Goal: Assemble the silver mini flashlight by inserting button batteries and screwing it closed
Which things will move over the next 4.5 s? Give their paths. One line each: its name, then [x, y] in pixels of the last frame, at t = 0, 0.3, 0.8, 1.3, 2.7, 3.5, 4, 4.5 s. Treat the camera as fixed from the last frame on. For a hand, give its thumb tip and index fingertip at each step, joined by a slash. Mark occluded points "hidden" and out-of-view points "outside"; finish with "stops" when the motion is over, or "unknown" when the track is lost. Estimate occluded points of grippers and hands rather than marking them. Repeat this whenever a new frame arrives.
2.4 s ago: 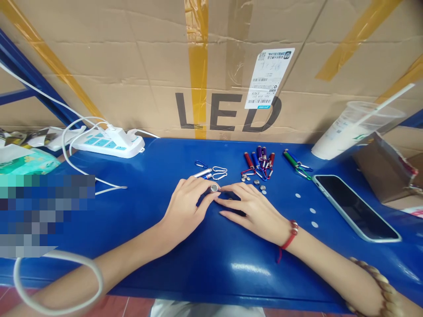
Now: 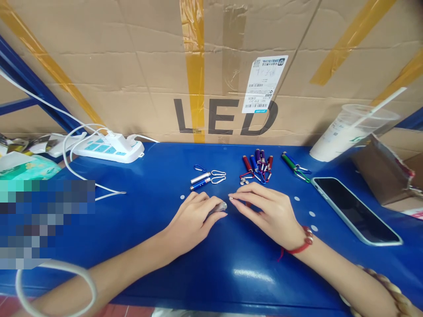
flashlight end cap with ring: hidden hidden hidden hidden hidden hidden [260, 180] [241, 189]
button battery: [230, 196] [225, 208] hidden hidden hidden hidden hidden hidden
button battery: [262, 195] [262, 195] [262, 195] [255, 199] [226, 209] hidden hidden hidden
left hand: [224, 211]/[221, 211] [224, 212]/[224, 213] [221, 207]/[220, 209] [222, 208]/[221, 209] [226, 214]/[223, 221] [222, 208]/[225, 214] [223, 208]/[225, 215] [225, 212]/[232, 213]
right hand: [235, 203]/[230, 199] [232, 214]/[226, 212] [257, 185]/[254, 183] [260, 201]/[254, 200] [233, 213]/[224, 213] [260, 192]/[261, 189] [262, 186]/[258, 183] [243, 198]/[236, 192]

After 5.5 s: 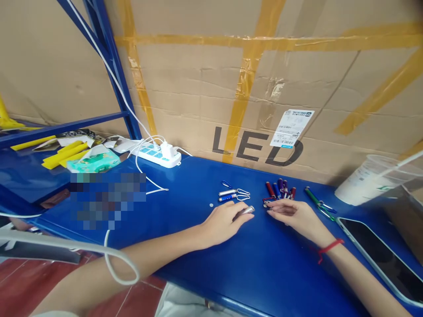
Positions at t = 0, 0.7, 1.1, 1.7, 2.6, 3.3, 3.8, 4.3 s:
silver mini flashlight body: [246, 210] [235, 196] [235, 191] [237, 199] [246, 209] [246, 216] [244, 218] [242, 215]
flashlight end cap with ring: [268, 204] [250, 194] [252, 193] [256, 192] [256, 207] [255, 213] hidden hidden
left hand: [252, 213]/[249, 219] [240, 197]/[238, 204] [239, 194]/[237, 199] [246, 202]/[244, 204] [247, 210]/[249, 213] [245, 216]/[247, 223] [243, 216]/[244, 220] [243, 214]/[244, 218]
right hand: [268, 213]/[267, 207] [251, 197]/[246, 192] [263, 188]/[253, 187] [258, 195]/[249, 190] [255, 210]/[255, 209] [252, 213]/[256, 222] [250, 209]/[258, 224] [247, 212]/[255, 226]

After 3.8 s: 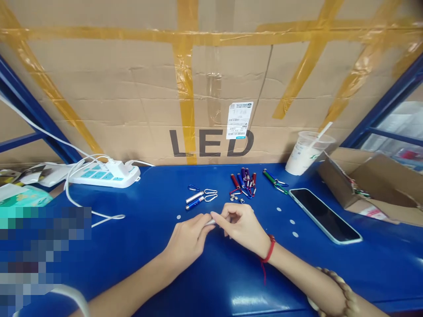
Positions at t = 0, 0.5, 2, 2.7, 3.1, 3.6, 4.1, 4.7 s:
silver mini flashlight body: [211, 222] [209, 220] [212, 220] [214, 228] [215, 230] [214, 226] [214, 221] [209, 216]
flashlight end cap with ring: hidden hidden [218, 218] [220, 227] [219, 228] [219, 224] [218, 218] [214, 215]
left hand: [208, 221]/[212, 224] [208, 219]/[212, 221] [214, 221]/[215, 229] [215, 228]/[215, 238] [214, 229]/[215, 238] [213, 227]/[215, 232] [214, 222]/[220, 217] [209, 216]/[217, 215]
right hand: [210, 214]/[222, 226] [208, 219]/[220, 228] [218, 217]/[217, 217] [219, 223]/[228, 239] [216, 227]/[229, 242] [214, 224]/[226, 238] [214, 219]/[224, 234] [222, 219]/[215, 218]

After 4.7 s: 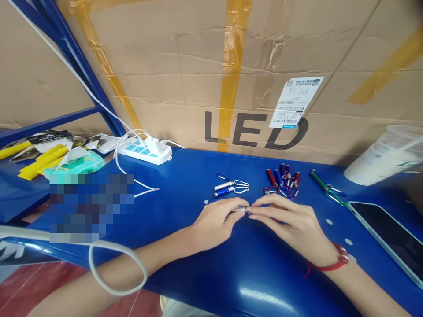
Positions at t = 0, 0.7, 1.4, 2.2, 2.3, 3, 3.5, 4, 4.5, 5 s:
silver mini flashlight body: [241, 209] [242, 218] [243, 219] [243, 221] [243, 219] [242, 217] [245, 214] [239, 210] [234, 207] [230, 204]
flashlight end cap with ring: [248, 210] [250, 218] [247, 217] [249, 219] [249, 218] [247, 216] [251, 213] [250, 211] [248, 206] [242, 198]
left hand: [242, 210]/[250, 210] [243, 218]/[247, 222] [242, 222]/[241, 224] [245, 224]/[244, 223] [244, 223]/[244, 220] [240, 216]/[243, 223] [243, 216]/[249, 216] [244, 213]/[253, 208] [241, 209]/[246, 203] [238, 204]/[241, 198]
right hand: [258, 216]/[249, 213] [252, 216]/[253, 222] [246, 215]/[248, 221] [248, 223]/[246, 221] [248, 221]/[245, 220] [248, 216]/[247, 221] [252, 209]/[245, 230] [249, 212]/[253, 223] [257, 200]/[254, 213] [263, 197]/[254, 197]

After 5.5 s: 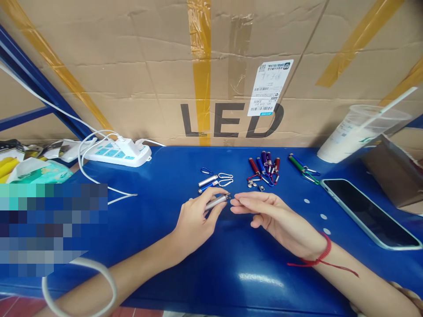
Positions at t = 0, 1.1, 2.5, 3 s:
right hand: [242, 201]/[235, 196] [237, 207]/[230, 195] [256, 185]/[277, 216] [254, 189]/[277, 215]

